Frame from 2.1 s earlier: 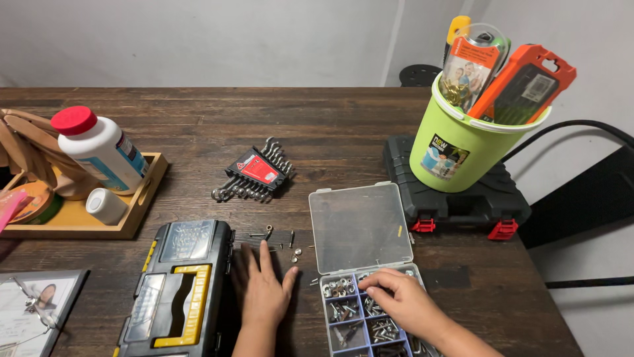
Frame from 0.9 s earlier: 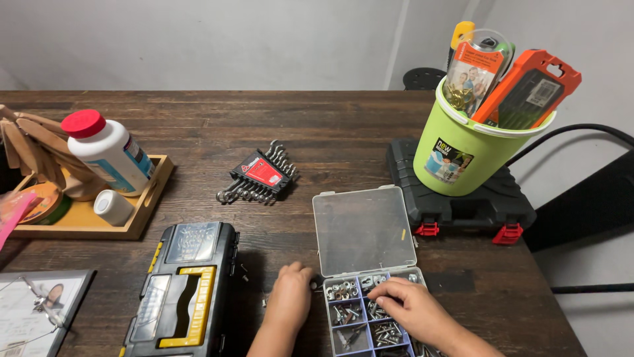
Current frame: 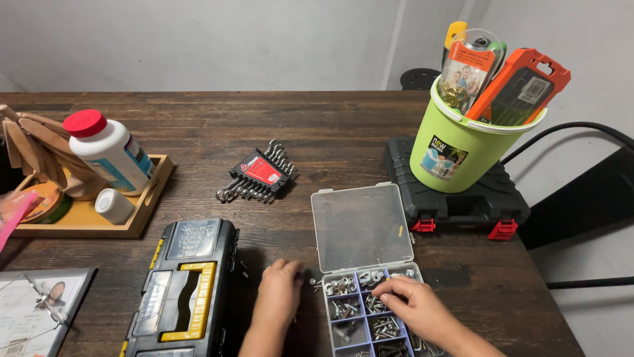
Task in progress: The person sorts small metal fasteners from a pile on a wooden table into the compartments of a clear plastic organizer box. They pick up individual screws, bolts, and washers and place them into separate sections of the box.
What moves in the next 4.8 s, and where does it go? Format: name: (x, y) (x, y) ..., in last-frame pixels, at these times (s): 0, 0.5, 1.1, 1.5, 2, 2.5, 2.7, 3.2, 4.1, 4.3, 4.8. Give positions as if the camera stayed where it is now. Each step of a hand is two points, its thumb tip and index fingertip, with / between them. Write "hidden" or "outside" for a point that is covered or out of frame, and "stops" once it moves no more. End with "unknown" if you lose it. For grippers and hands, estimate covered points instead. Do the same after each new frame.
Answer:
pile of small metal fasteners: hidden hidden (278, 304) (275, 305) hidden hidden hidden (284, 325) stops
silver bolt: (296, 235) (296, 235) (296, 235) hidden hidden hidden (328, 312) (355, 321) (387, 301) stops
left hand: (299, 284)/(305, 266) (291, 280)/(293, 271) (333, 301)/(336, 289) (276, 301)/(287, 289) (281, 305)/(288, 297) (283, 301)/(285, 295) (315, 314)/(318, 307) (358, 336)/(356, 324) (265, 310)/(273, 303) (266, 306)/(273, 302) (274, 308)/(280, 304)
right hand: (384, 299)/(376, 294) (376, 301)/(367, 297) (374, 302)/(366, 297) (375, 306)/(366, 301) (377, 309)/(369, 306) (378, 310)/(370, 306) (376, 311)/(368, 308) (375, 323)/(364, 314) (389, 307)/(389, 302) (394, 310)/(390, 294) (398, 307)/(391, 299)

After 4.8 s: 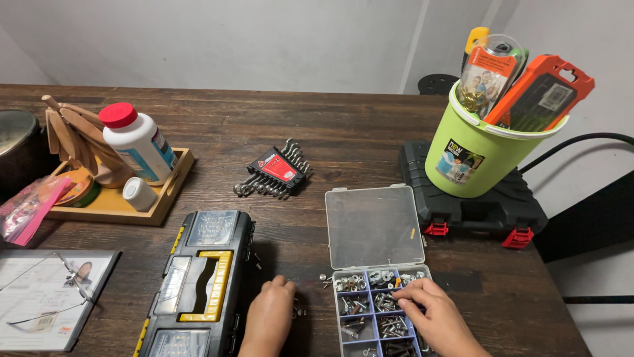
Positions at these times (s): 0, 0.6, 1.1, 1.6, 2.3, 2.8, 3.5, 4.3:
round silver nut: (323, 278) (323, 278) (323, 278) (321, 277) (311, 282) (304, 286) hidden hidden
small silver screw: (327, 285) (327, 285) (327, 285) (324, 282) (346, 299) (363, 312) hidden hidden
left hand: (281, 298)/(287, 294) (366, 298)/(369, 294) (287, 315)/(292, 298) (320, 288)/(322, 266) (318, 283)/(313, 281) (368, 319)/(368, 322) (311, 298)/(313, 279) (320, 292)/(324, 285)
right hand: (401, 302)/(395, 295) (404, 296)/(398, 291) (410, 297)/(402, 292) (406, 295)/(398, 290) (403, 298)/(393, 290) (372, 319)/(368, 315) (370, 349)/(366, 345) (382, 333)/(375, 327)

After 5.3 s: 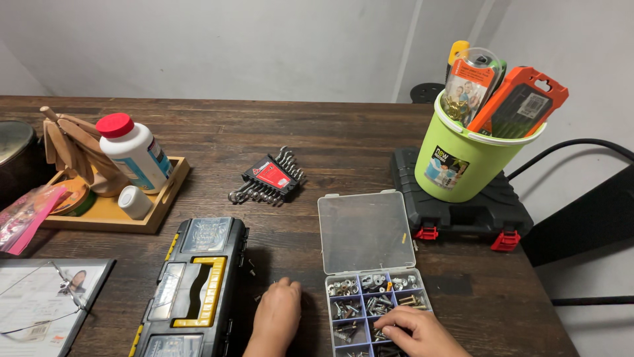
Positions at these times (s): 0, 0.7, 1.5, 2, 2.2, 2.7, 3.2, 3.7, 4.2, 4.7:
left hand: (288, 299)/(293, 295) (329, 290)/(327, 283) (289, 304)/(294, 299) (302, 301)/(308, 283) (305, 299)/(308, 293) (309, 300)/(319, 286) (305, 311)/(323, 295) (311, 312)/(318, 303) (344, 306)/(341, 298) (292, 296)/(298, 281)
right hand: (385, 331)/(377, 324) (387, 328)/(377, 322) (390, 326)/(382, 321) (392, 324)/(385, 318) (393, 323)/(386, 316) (392, 319)/(385, 315) stops

